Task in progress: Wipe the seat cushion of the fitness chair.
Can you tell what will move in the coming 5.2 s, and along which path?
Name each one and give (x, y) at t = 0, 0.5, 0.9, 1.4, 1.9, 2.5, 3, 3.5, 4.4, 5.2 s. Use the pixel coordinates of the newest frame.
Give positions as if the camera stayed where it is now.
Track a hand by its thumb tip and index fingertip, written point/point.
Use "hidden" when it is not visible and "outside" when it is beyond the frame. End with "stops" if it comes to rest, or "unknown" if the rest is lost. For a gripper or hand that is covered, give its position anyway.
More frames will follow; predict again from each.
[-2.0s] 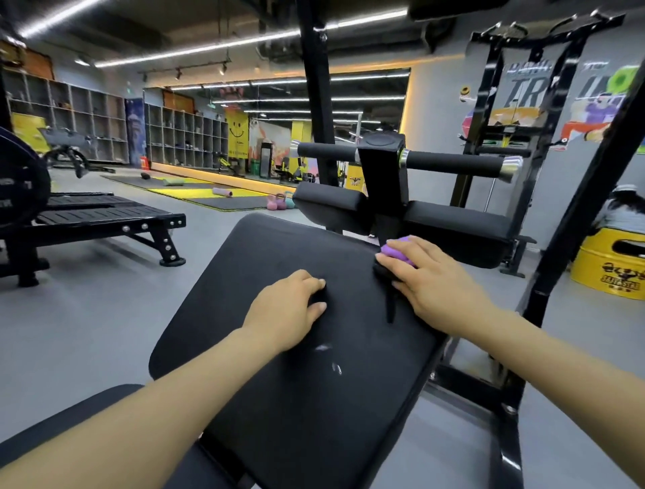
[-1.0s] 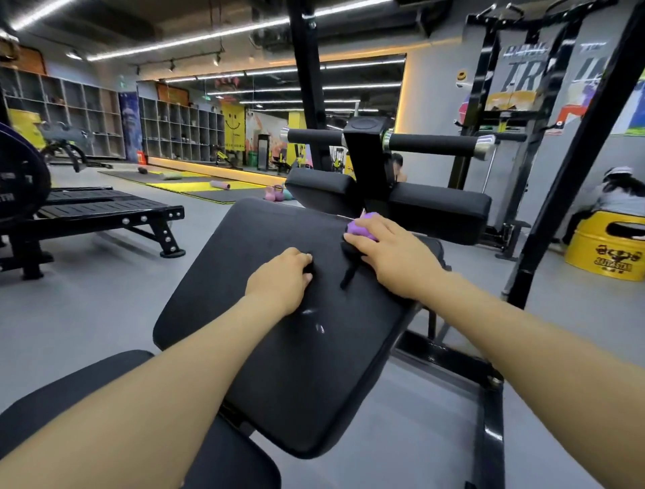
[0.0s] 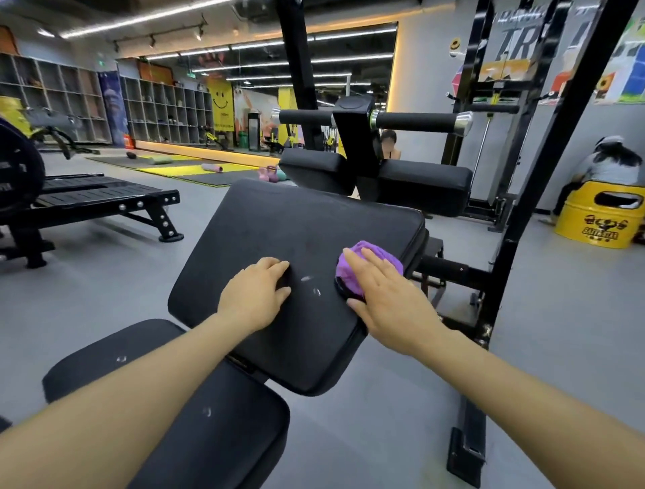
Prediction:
purple cleaning pad with black handle: (363, 268) (354, 257) (322, 214) (299, 221) (316, 235) (310, 254) (296, 276) (269, 270) (328, 233) (313, 307)
left hand: (289, 280)/(287, 254) (284, 288)/(281, 260) (284, 289)/(281, 260) (284, 290)/(282, 260) (285, 290)/(282, 261) (264, 318)/(263, 284) (262, 322)/(262, 287) (243, 338)/(250, 309) (251, 354)/(253, 314) (253, 354)/(252, 315)
right hand: (352, 304)/(346, 257) (350, 288)/(342, 266) (306, 231)/(304, 205) (286, 245)/(285, 217) (307, 265)/(303, 244) (301, 288)/(296, 263) (290, 310)/(280, 284) (256, 294)/(245, 273) (313, 249)/(311, 220) (304, 346)/(292, 313)

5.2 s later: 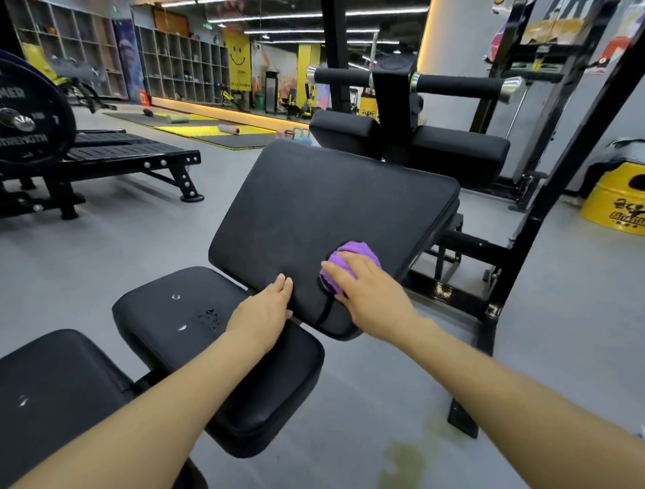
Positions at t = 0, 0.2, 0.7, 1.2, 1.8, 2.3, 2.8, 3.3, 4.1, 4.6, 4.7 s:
purple cleaning pad with black handle: (347, 264) (404, 203) (407, 206) (359, 273) (311, 290) (224, 236) (299, 283) (240, 241) (299, 286) (362, 316) (390, 317)
left hand: (292, 301)/(290, 268) (299, 300)/(291, 267) (309, 304)/(292, 271) (291, 304)/(285, 276) (244, 304)/(230, 299) (220, 301)/(210, 288) (216, 303)/(202, 296) (217, 302)/(204, 297) (223, 302)/(220, 299) (319, 293)/(322, 277) (338, 288)/(341, 275)
right hand: (337, 298)/(327, 268) (387, 221)/(392, 188) (393, 223)/(399, 191) (352, 303)/(341, 274) (303, 321)/(293, 303) (216, 254)/(206, 241) (303, 323)/(279, 302) (230, 257)/(218, 243) (298, 309)/(269, 289) (371, 347)/(335, 327) (394, 348)/(367, 325)

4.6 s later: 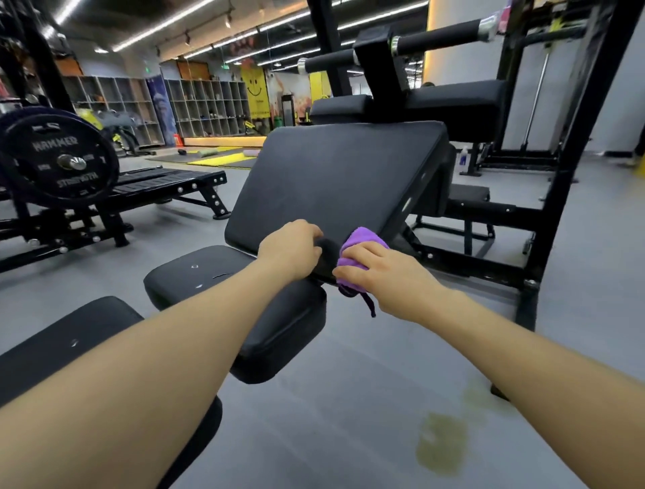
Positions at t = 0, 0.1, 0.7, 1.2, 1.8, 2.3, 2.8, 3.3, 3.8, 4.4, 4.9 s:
purple cleaning pad with black handle: (359, 257) (388, 256) (430, 177) (439, 162) (421, 184) (414, 193) (419, 186) (414, 194) (406, 205) (395, 231) (396, 229)
left hand: (317, 243)/(321, 231) (334, 235)/(338, 226) (398, 207)/(396, 172) (398, 207)/(399, 174) (398, 206)/(400, 173) (398, 208)/(398, 177) (392, 217)/(395, 183) (369, 248)/(379, 210) (366, 250)/(377, 214) stops
right hand: (372, 286)/(335, 270) (397, 287)/(365, 266) (425, 171)/(445, 159) (440, 153)/(445, 159) (425, 171)/(431, 175) (417, 181)/(425, 184) (422, 177)/(428, 183) (415, 187)/(422, 192) (410, 195)/(416, 197) (397, 215)/(403, 213) (404, 211)/(410, 213)

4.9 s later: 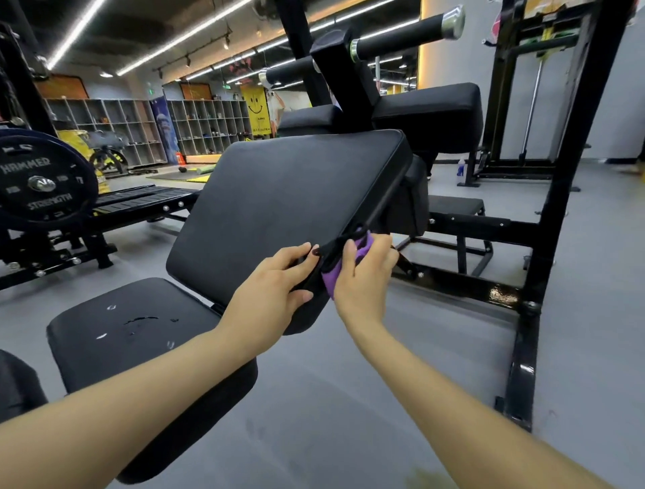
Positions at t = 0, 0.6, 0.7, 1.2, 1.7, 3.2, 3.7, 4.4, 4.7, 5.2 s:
purple cleaning pad with black handle: (346, 259) (348, 256) (374, 214) (316, 307) (364, 322) (353, 243) (297, 344) (270, 348) (297, 318) (177, 289)
left hand: (308, 285)/(318, 243) (308, 286)/(318, 243) (310, 284)/(320, 240) (292, 298)/(312, 253) (351, 324)/(337, 287) (299, 298)/(315, 254) (262, 338)/(275, 303) (233, 348)/(230, 325) (231, 348)/(230, 339) (123, 319)/(131, 306)
right hand: (352, 238)/(362, 239) (356, 231)/(367, 232) (382, 193)/(391, 200) (315, 289)/(325, 292) (372, 293)/(353, 289) (345, 246)/(366, 224) (291, 358)/(304, 322) (280, 369)/(266, 342) (301, 345)/(300, 312) (172, 296)/(171, 265)

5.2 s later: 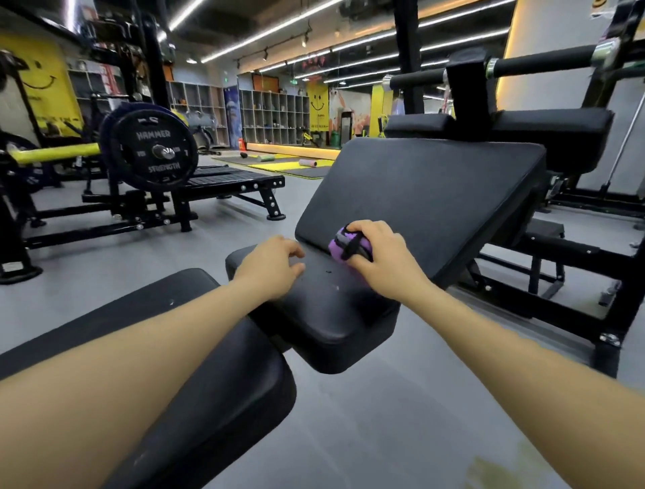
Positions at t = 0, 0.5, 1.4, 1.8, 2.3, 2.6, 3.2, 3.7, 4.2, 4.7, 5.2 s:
purple cleaning pad with black handle: (349, 246) (309, 255) (275, 239) (279, 252) (274, 260) (247, 241) (225, 249) (219, 255) (218, 259) (242, 254) (277, 257)
left hand: (304, 262)/(302, 254) (268, 269)/(254, 264) (269, 269)/(254, 250) (269, 269)/(254, 255) (236, 283)/(214, 267) (234, 285)/(215, 267) (234, 286)/(212, 273) (234, 285)/(211, 273) (232, 286)/(215, 264) (230, 289)/(212, 269) (231, 288)/(213, 269)
right hand: (346, 250)/(345, 227) (313, 254)/(296, 237) (287, 234)/(269, 231) (290, 248)/(267, 239) (285, 255)/(259, 244) (259, 238)/(237, 234) (241, 248)/(216, 243) (233, 253)/(209, 255) (228, 258)/(211, 261) (260, 255)/(228, 251) (289, 253)/(262, 249)

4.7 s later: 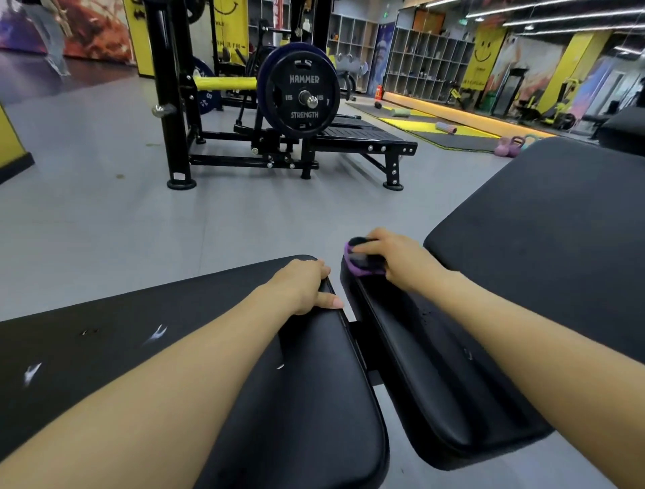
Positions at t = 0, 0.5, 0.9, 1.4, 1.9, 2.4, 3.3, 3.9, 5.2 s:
purple cleaning pad with black handle: (363, 257) (401, 276) (439, 313) (419, 261) (428, 269) (455, 298) (479, 364) (459, 364) (367, 260)
left hand: (343, 301)/(330, 266) (344, 299)/(330, 265) (365, 306)/(347, 280) (392, 337)/(369, 284) (389, 337)/(367, 285) (388, 335)/(367, 284) (387, 336)/(366, 285) (388, 336)/(367, 284) (391, 334)/(369, 290)
right hand: (382, 266)/(350, 249) (417, 278)/(387, 261) (464, 323)/(428, 296) (434, 268)/(420, 247) (438, 268)/(446, 258) (455, 297)/(477, 298) (477, 373)/(501, 357) (449, 361)/(465, 347) (364, 262)/(365, 251)

